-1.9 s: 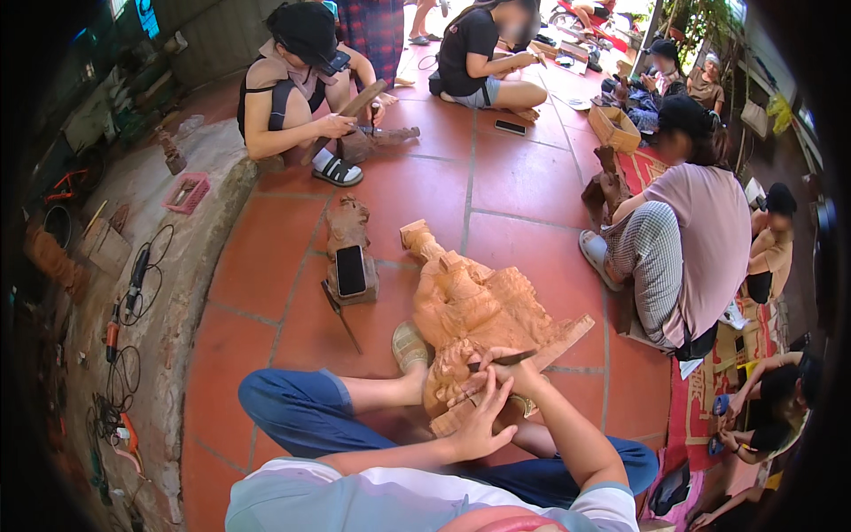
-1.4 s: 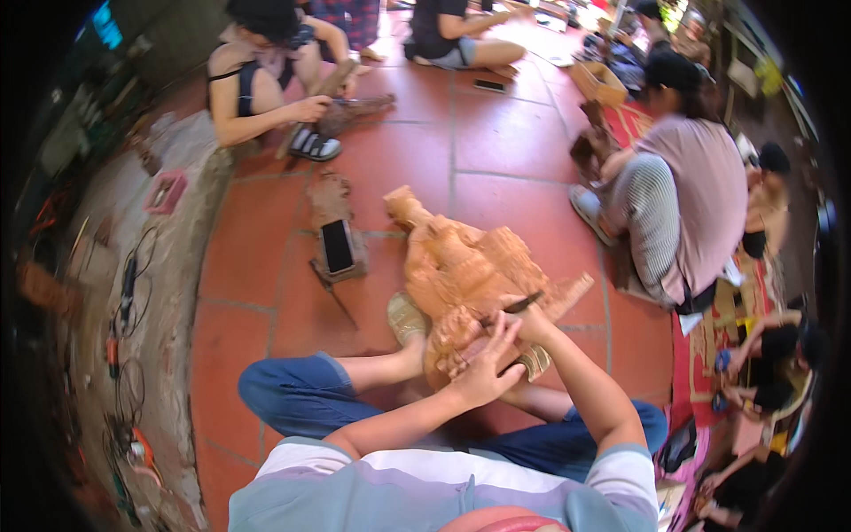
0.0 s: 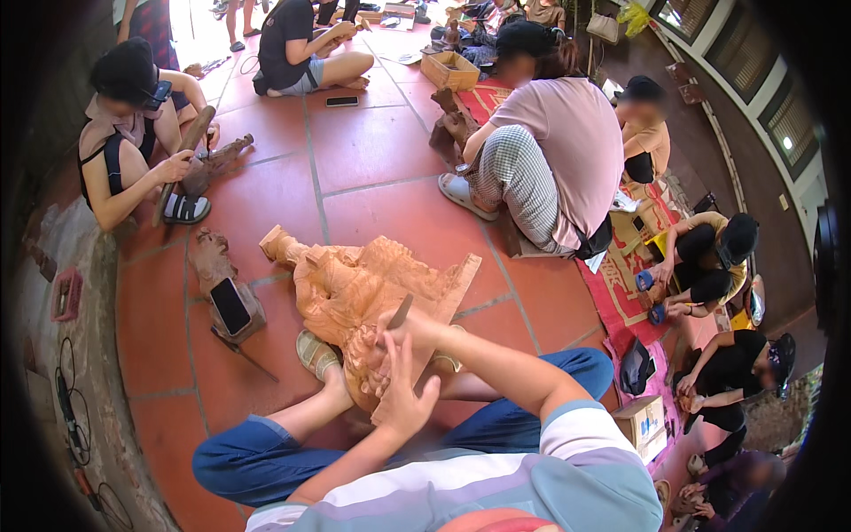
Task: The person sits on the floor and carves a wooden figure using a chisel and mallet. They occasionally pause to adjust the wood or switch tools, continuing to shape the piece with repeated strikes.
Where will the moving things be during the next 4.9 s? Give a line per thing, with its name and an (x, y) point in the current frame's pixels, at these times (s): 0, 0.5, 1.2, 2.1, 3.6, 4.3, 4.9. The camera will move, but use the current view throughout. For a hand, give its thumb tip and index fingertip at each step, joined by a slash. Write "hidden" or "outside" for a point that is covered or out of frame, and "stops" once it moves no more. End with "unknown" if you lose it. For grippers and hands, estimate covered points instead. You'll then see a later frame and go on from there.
dark flat metal chisel: (399, 315) (391, 295) (441, 331) (421, 341) (439, 341) (437, 347) (404, 317)
left hand: (433, 380)/(405, 335) (424, 363)/(400, 323) (467, 19)/(457, 14) (439, 293)/(443, 275) (424, 404)/(430, 399) (428, 407)/(433, 403) (236, 371)/(228, 342)
right hand: (383, 337)/(382, 336) (380, 322)/(381, 319) (424, 326)/(429, 306) (400, 338)/(400, 330) (421, 336)/(422, 329) (418, 337)/(419, 332) (379, 308)/(377, 303)

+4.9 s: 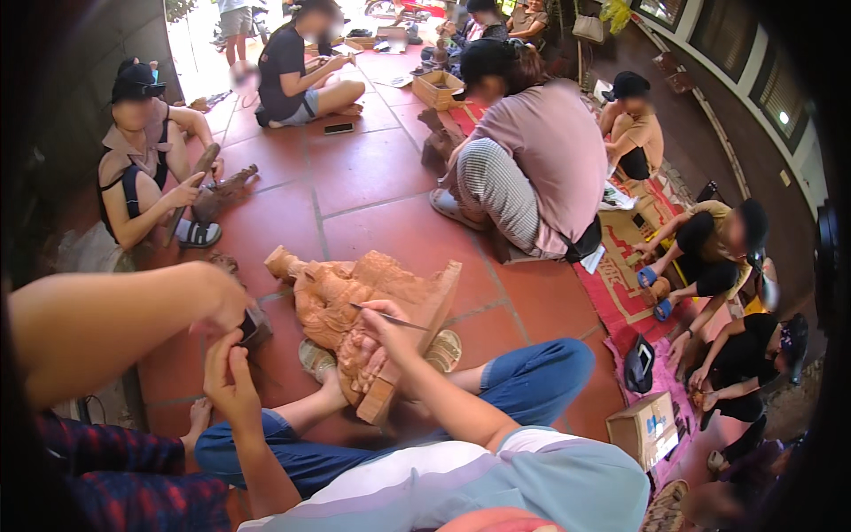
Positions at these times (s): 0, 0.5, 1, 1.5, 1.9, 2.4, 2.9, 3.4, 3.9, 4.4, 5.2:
dark flat metal chisel: (390, 318) (428, 310) (431, 310) (400, 332) (402, 317) (395, 321) (390, 302) (388, 304) (388, 314) (395, 298) (381, 293)
left hand: (235, 351)/(231, 329) (234, 339)/(220, 317) (355, 393)/(321, 360) (436, 379)/(396, 341) (432, 360)/(396, 323) (425, 371)/(384, 333) (423, 359)/(387, 316) (421, 360)/(387, 319) (423, 373)/(388, 331) (427, 353)/(387, 310) (418, 349)/(380, 310)
right hand: (366, 310)/(365, 306) (406, 307)/(407, 306) (410, 314)/(414, 310) (385, 347)/(390, 342) (386, 334)/(390, 330) (383, 340)/(385, 333) (379, 326)/(383, 320) (378, 328)/(381, 323) (376, 337)/(378, 330) (385, 319)/(390, 313) (373, 318)/(377, 315)

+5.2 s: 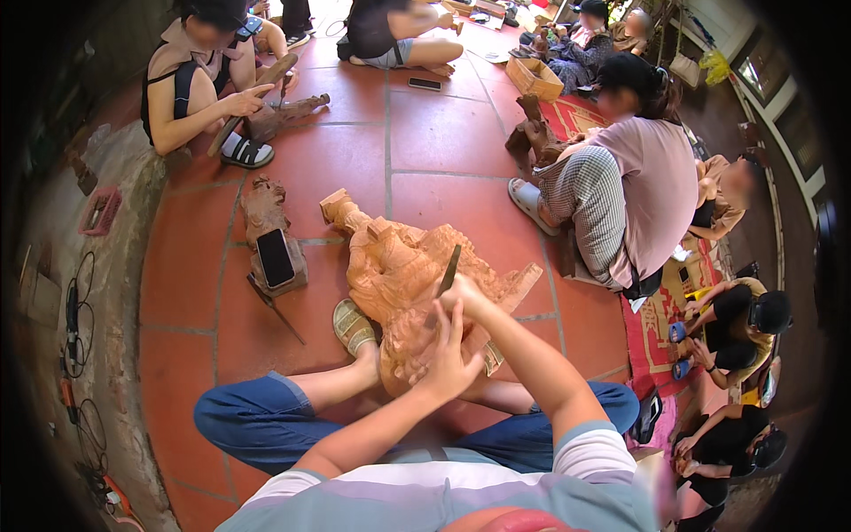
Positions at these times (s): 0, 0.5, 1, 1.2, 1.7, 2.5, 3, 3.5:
dark flat metal chisel: (448, 277) (448, 304) (462, 322) (458, 325) (465, 323) (477, 333) (482, 334) (485, 324)
left hand: (481, 352)/(454, 300) (479, 383)/(462, 331) (472, 401)/(458, 348) (475, 395)/(457, 342) (484, 387)/(478, 334) (287, 274)/(268, 259) (273, 272)/(265, 253) (267, 276)/(268, 260)
right hand: (432, 302)/(436, 299) (428, 324)/(432, 317) (444, 331)/(439, 330) (442, 338)/(436, 336) (452, 330)/(451, 328) (461, 334)/(465, 337) (465, 339)/(469, 340) (464, 330)/(464, 331)

